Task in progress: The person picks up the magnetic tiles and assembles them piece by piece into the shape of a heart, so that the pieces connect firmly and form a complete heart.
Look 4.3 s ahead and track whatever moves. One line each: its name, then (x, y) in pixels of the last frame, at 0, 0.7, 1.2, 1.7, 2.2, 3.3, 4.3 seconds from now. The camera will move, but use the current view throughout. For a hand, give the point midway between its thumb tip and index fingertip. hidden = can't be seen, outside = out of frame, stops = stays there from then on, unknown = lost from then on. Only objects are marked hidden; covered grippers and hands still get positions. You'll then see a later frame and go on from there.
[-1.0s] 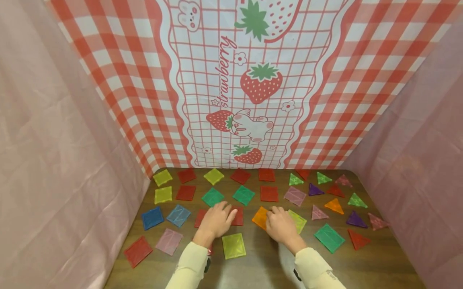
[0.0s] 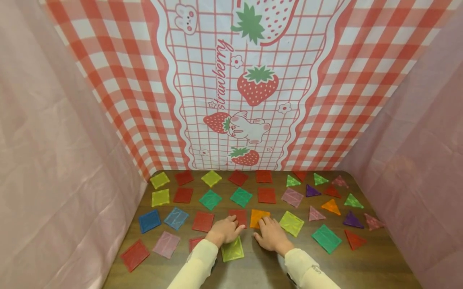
red square tile: (266, 195) (266, 195) (266, 195) (266, 195) (264, 198) (259, 204) (259, 203)
left hand: (245, 224) (253, 229) (247, 204) (249, 207) (249, 210) (253, 215) (227, 214)
right hand: (260, 228) (263, 226) (269, 202) (270, 203) (266, 208) (260, 216) (256, 219)

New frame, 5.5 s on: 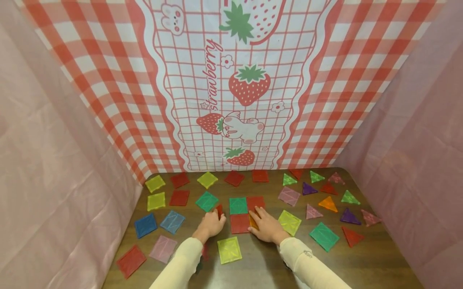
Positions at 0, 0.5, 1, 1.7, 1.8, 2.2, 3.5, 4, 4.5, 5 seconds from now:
red square tile: (218, 211) (225, 197) (228, 198) stops
yellow square tile: (289, 223) (289, 223) (289, 223) (289, 223) (289, 223) (289, 223) (278, 201) (266, 200) stops
left hand: (225, 213) (232, 201) stops
right hand: (253, 219) (253, 220) (253, 220) (253, 220) (253, 220) (266, 216) (283, 206) (271, 198) stops

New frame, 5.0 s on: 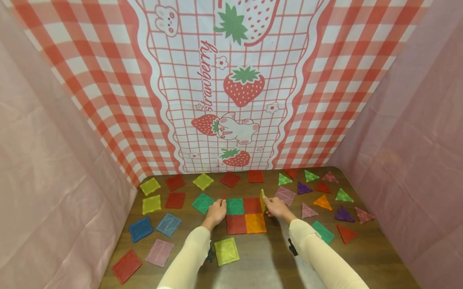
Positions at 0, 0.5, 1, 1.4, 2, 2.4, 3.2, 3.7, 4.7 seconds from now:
green square tile: (323, 232) (323, 232) (316, 236) (314, 234) (268, 172) (235, 182) (233, 195) stops
right hand: (267, 200) (284, 200) (318, 233) (317, 236) (278, 176) (242, 181) (238, 188) (240, 189) (290, 191)

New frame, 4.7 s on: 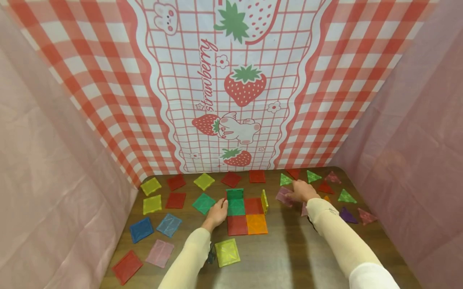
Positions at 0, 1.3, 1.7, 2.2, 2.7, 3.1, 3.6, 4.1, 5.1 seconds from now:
yellow square tile: (265, 201) (265, 201) (265, 201) (265, 201) (265, 201) (265, 201) (265, 201) (266, 209) (270, 213)
green square tile: (235, 194) (235, 194) (235, 194) (235, 194) (235, 194) (235, 194) (235, 194) (242, 192) (247, 192)
pink square tile: (285, 196) (275, 192) (258, 178) (251, 190) (252, 192) (252, 192) (251, 193) (257, 194) (263, 196)
green square tile: (204, 203) (204, 203) (204, 203) (204, 203) (204, 203) (204, 203) (204, 203) (205, 201) (218, 206)
left hand: (230, 198) (230, 198) (230, 198) (230, 198) (230, 198) (230, 198) (222, 204) (214, 208) (225, 210)
right hand: (292, 191) (282, 190) (266, 177) (258, 186) (258, 190) (258, 190) (255, 189) (263, 189) (268, 193)

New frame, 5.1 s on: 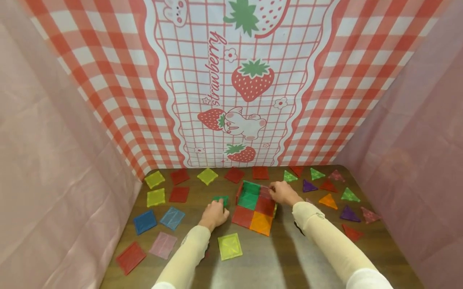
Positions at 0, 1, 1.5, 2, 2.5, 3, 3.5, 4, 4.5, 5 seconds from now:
red square tile: (242, 217) (243, 217) (243, 214) (242, 208) stops
orange square tile: (261, 223) (261, 223) (261, 222) (254, 221) (251, 220) (250, 221) stops
red square tile: (239, 193) (241, 190) (243, 189) (247, 186) (248, 185) (250, 186) stops
yellow square tile: (276, 209) (276, 208) (277, 209) (275, 212) (272, 213) (272, 216) (272, 216) (272, 216) (272, 216) (269, 219)
green square tile: (251, 188) (252, 188) (255, 187) (260, 185) (260, 185) (263, 188) stops
pink square tile: (266, 193) (267, 193) (269, 194) (272, 197) (272, 198) (273, 201) (274, 201) (274, 201) (274, 202) (274, 205)
green square tile: (221, 201) (236, 202) (237, 198) (236, 195) (235, 192) stops
yellow square tile: (229, 246) (229, 246) (229, 246) (229, 246) (229, 246) (235, 246) (236, 242) (231, 212) (231, 205) (229, 201)
left hand: (228, 206) (239, 201) (239, 197) (237, 193) (235, 192) (247, 244) (243, 240) (237, 210) (237, 200) (236, 195)

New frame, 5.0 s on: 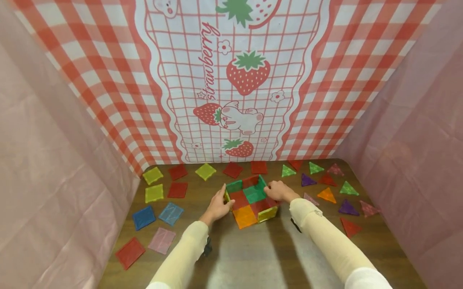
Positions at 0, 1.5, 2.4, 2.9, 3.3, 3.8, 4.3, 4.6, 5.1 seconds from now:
red square tile: (239, 201) (237, 197) (237, 197) (237, 197) (238, 197) (239, 197) (240, 191) stops
orange square tile: (245, 217) (239, 214) (239, 214) (239, 214) (238, 214) (239, 214) (235, 206) (233, 202) (233, 202)
red square tile: (260, 207) (258, 206) (258, 206) (258, 206) (257, 209) (258, 210) (254, 206) stops
yellow square tile: (267, 214) (260, 216) (260, 216) (260, 216) (260, 220) (259, 220) (252, 215) (247, 213) (247, 213)
green square tile: (263, 185) (264, 187) (264, 187) (264, 187) (266, 190) (269, 194) (267, 195) stops
pink square tile: (272, 201) (270, 203) (271, 204) (270, 204) (270, 207) (272, 209) (265, 208) (260, 208) (260, 207)
green square tile: (234, 186) (234, 183) (234, 183) (234, 183) (237, 184) (239, 183) (242, 178) stops
yellow square tile: (227, 197) (226, 191) (226, 191) (226, 191) (228, 191) (230, 189) (231, 183) stops
red square tile: hidden (208, 238) (227, 211) (227, 209) (227, 209) (228, 207) (226, 197) (224, 194) (224, 193)
left hand: (234, 191) (215, 231) (233, 209) (233, 205) (234, 205) (234, 203) (229, 197) (226, 195) (191, 205)
right hand: (270, 192) (268, 194) (269, 194) (269, 195) (270, 195) (268, 180) stops

